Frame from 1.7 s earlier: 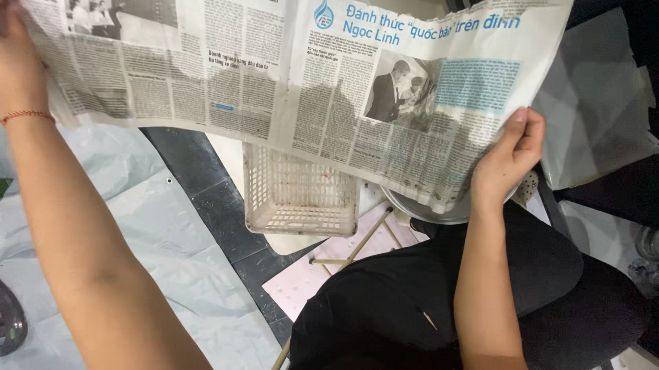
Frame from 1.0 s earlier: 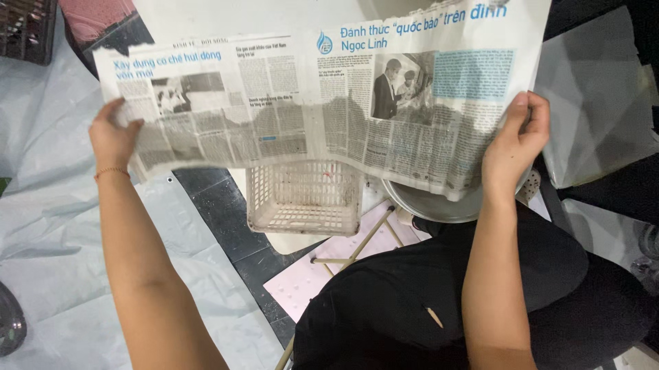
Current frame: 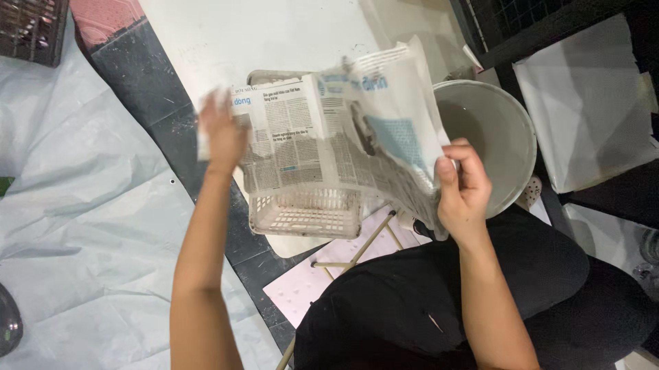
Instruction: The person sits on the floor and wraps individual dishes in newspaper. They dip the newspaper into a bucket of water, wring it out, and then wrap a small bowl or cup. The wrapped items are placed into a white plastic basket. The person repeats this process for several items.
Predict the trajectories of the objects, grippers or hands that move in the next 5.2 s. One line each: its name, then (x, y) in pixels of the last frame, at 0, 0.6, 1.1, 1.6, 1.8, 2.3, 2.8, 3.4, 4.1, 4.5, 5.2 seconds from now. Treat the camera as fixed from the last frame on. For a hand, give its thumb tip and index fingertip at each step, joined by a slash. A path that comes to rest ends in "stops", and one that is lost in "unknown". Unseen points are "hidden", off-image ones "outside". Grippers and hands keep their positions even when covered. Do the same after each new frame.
newspaper sheet with blue round logo: (371, 139) (369, 139) (275, 147) (298, 159) (334, 154) (367, 197) (380, 186) (386, 163) (380, 164) (378, 175) (375, 176)
newspaper piece with blue headline: (263, 134) (261, 163) (178, 119) (215, 141) (249, 120) hidden hidden (347, 124) (345, 132) (327, 148) (287, 169)
left hand: (242, 123)/(227, 94) (269, 120)/(265, 109) (198, 166)/(190, 168) (286, 181)/(280, 176) (332, 209)/(330, 197) (373, 197)/(393, 169) (375, 185)/(378, 157) (360, 172)/(373, 156) (332, 206)/(359, 178) (317, 203)/(339, 180) (296, 205)/(319, 177)
right hand: (440, 161)/(436, 161) (476, 146)/(465, 146) (343, 150)/(353, 131) (354, 161)/(356, 141) (358, 189)/(367, 151) (383, 197)/(389, 185) (381, 190)/(388, 186) (379, 192)/(382, 183) (384, 191)/(391, 180) (387, 184)/(392, 175) (396, 171)/(405, 163)

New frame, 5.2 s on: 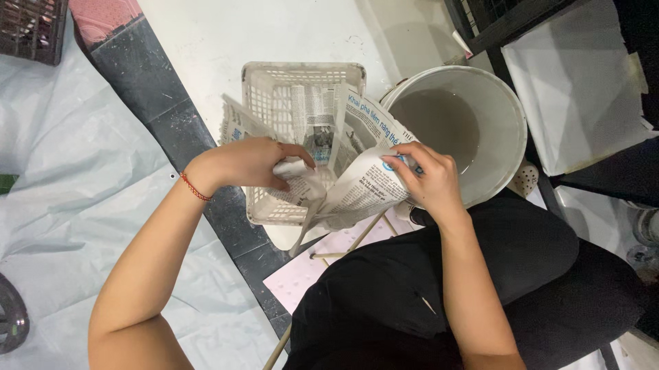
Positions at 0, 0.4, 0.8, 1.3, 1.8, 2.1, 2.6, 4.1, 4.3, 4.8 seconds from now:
newspaper sheet with blue round logo: (366, 164) (376, 159) (381, 158) (385, 157) (393, 150) (447, 116) (513, 17) (491, 8) (489, 5) (484, 11)
newspaper piece with blue headline: (278, 159) (268, 154) (257, 153) (235, 153) (189, 158) (134, 132) (159, 39) (309, 40) (299, 58) (303, 90)
left hand: (287, 194)/(310, 167) (270, 186)/(286, 157) (245, 179)/(253, 149) (197, 179)/(200, 153) (145, 169)/(135, 164) (75, 132)/(53, 128) (245, 73)/(231, 52) (293, 58)/(282, 63) (284, 99)/(275, 101) (308, 128)/(306, 128)
right hand: (386, 159)/(395, 151) (404, 148)/(413, 140) (420, 137)/(431, 131) (436, 130)/(445, 127) (457, 122)/(466, 121) (550, 127)/(554, 133) (626, 23)/(642, 19) (591, 26)/(593, 39) (587, 27)/(591, 38) (586, 25)/(586, 36)

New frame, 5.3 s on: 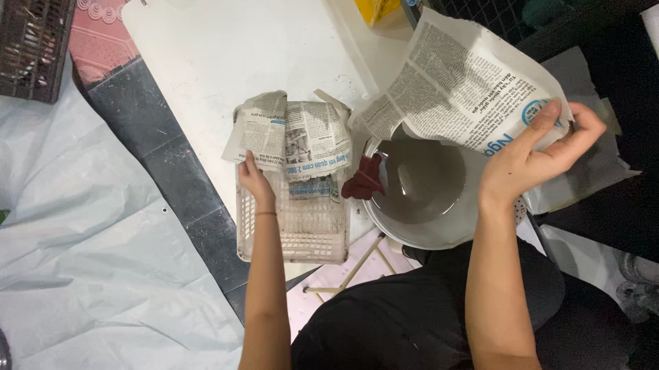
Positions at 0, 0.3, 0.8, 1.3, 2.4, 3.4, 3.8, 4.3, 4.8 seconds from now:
newspaper sheet with blue round logo: (465, 87) (468, 88) (454, 89) (426, 100) (495, 61) (468, 70) (472, 69) (469, 68) (475, 71)
newspaper piece with blue headline: (291, 134) (282, 124) (278, 136) (268, 144) (288, 144) (304, 139) (287, 146) (279, 152) (291, 130)
left hand: (248, 154)/(250, 154) (224, 140)/(236, 147) (235, 174)/(219, 182) (320, 158)/(307, 132) (370, 152)/(372, 126) (242, 147)/(239, 148) (238, 168)/(218, 168) (331, 127)/(315, 121) (360, 111)/(358, 99)
right hand: (551, 108)/(552, 116) (552, 109)/(553, 114) (537, 110)/(540, 116) (496, 112)/(501, 116) (586, 103)/(619, 92) (560, 109)/(568, 111) (562, 110)/(569, 108) (557, 112)/(564, 111) (564, 117)/(569, 118)

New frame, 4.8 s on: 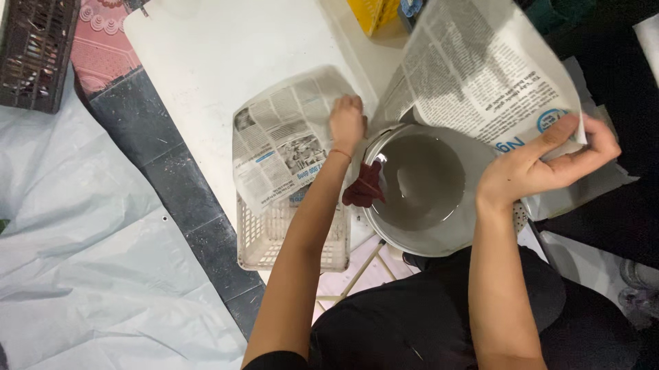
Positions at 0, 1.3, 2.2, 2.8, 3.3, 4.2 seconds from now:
newspaper sheet with blue round logo: (479, 77) (466, 83) (365, 127) (252, 204) (258, 217) (266, 213)
newspaper piece with blue headline: (293, 134) (289, 149) (229, 163) stops
left hand: (360, 114)/(358, 102) (218, 142)/(220, 147) (262, 168)/(279, 143) (231, 238)/(232, 227) (232, 249)/(232, 241) (289, 264)/(279, 236)
right hand: (568, 124)/(572, 124) (573, 132)/(574, 132) (488, 133)/(488, 120) (307, 189)/(308, 178) (303, 217)/(304, 206) (314, 251)/(318, 217)

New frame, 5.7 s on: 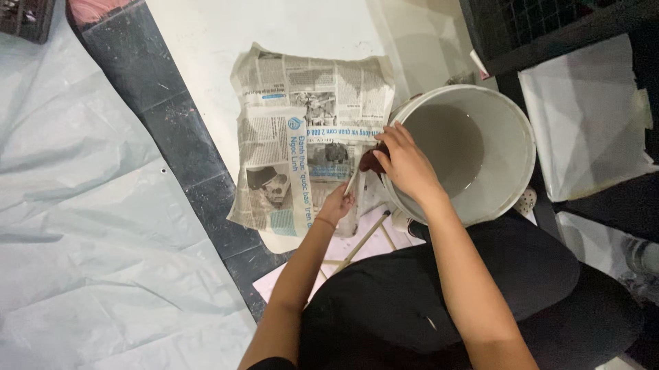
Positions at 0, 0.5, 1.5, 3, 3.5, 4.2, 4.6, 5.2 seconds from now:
newspaper sheet with blue round logo: (272, 173) (272, 173) (273, 170) (277, 160) (249, 140) (237, 141) stops
newspaper piece with blue headline: (314, 96) (314, 96) (314, 96) (314, 96) (314, 96) (314, 96) (282, 67) (275, 64)
damp newspaper piece with dark photo: (340, 164) (344, 183) (392, 234) (319, 207) (310, 184) (344, 204) stops
white plastic basket: (314, 159) (314, 159) (314, 159) (320, 159) (293, 136) (280, 125) stops
left hand: (349, 177)/(352, 176) (345, 228)/(352, 220) (312, 189)/(304, 166) (267, 160)/(253, 152) (233, 141)/(225, 142) (289, 129)/(282, 119) (288, 101)/(278, 99) (298, 115)/(277, 110)
right hand: (376, 154)/(380, 138) (373, 219)/(347, 186) (422, 245)/(405, 214) (367, 187)/(362, 195) (340, 175)/(343, 159) (373, 178)/(354, 177) (369, 178)/(354, 185) (368, 185)/(357, 193)

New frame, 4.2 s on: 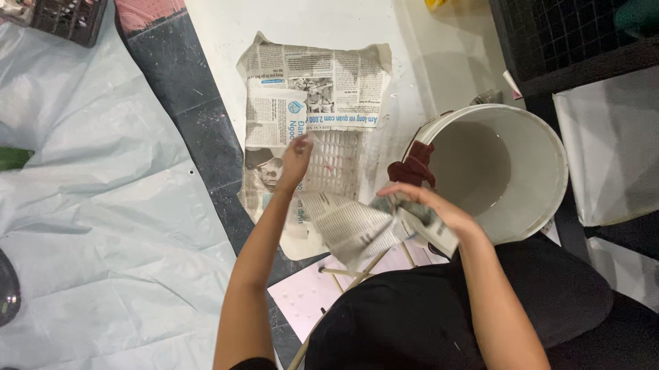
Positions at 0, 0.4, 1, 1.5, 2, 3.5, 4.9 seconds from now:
newspaper sheet with blue round logo: (274, 159) (274, 159) (274, 159) (254, 149) (267, 157) (263, 146) (246, 136)
damp newspaper piece with dark photo: (371, 226) (378, 227) (374, 230) (374, 233) (373, 234) (374, 188) (401, 133)
left hand: (312, 144)/(305, 133) (312, 116)/(303, 114) (322, 132)/(302, 126) (265, 150)/(251, 131) (302, 143)/(291, 125) (315, 170)/(307, 154) (256, 172)/(226, 163)
right hand: (397, 199)/(377, 196) (394, 199)/(377, 205) (392, 205)/(380, 212) (395, 214)/(385, 219) (394, 211)/(385, 218) (421, 179)/(408, 174) (456, 141)/(462, 143)

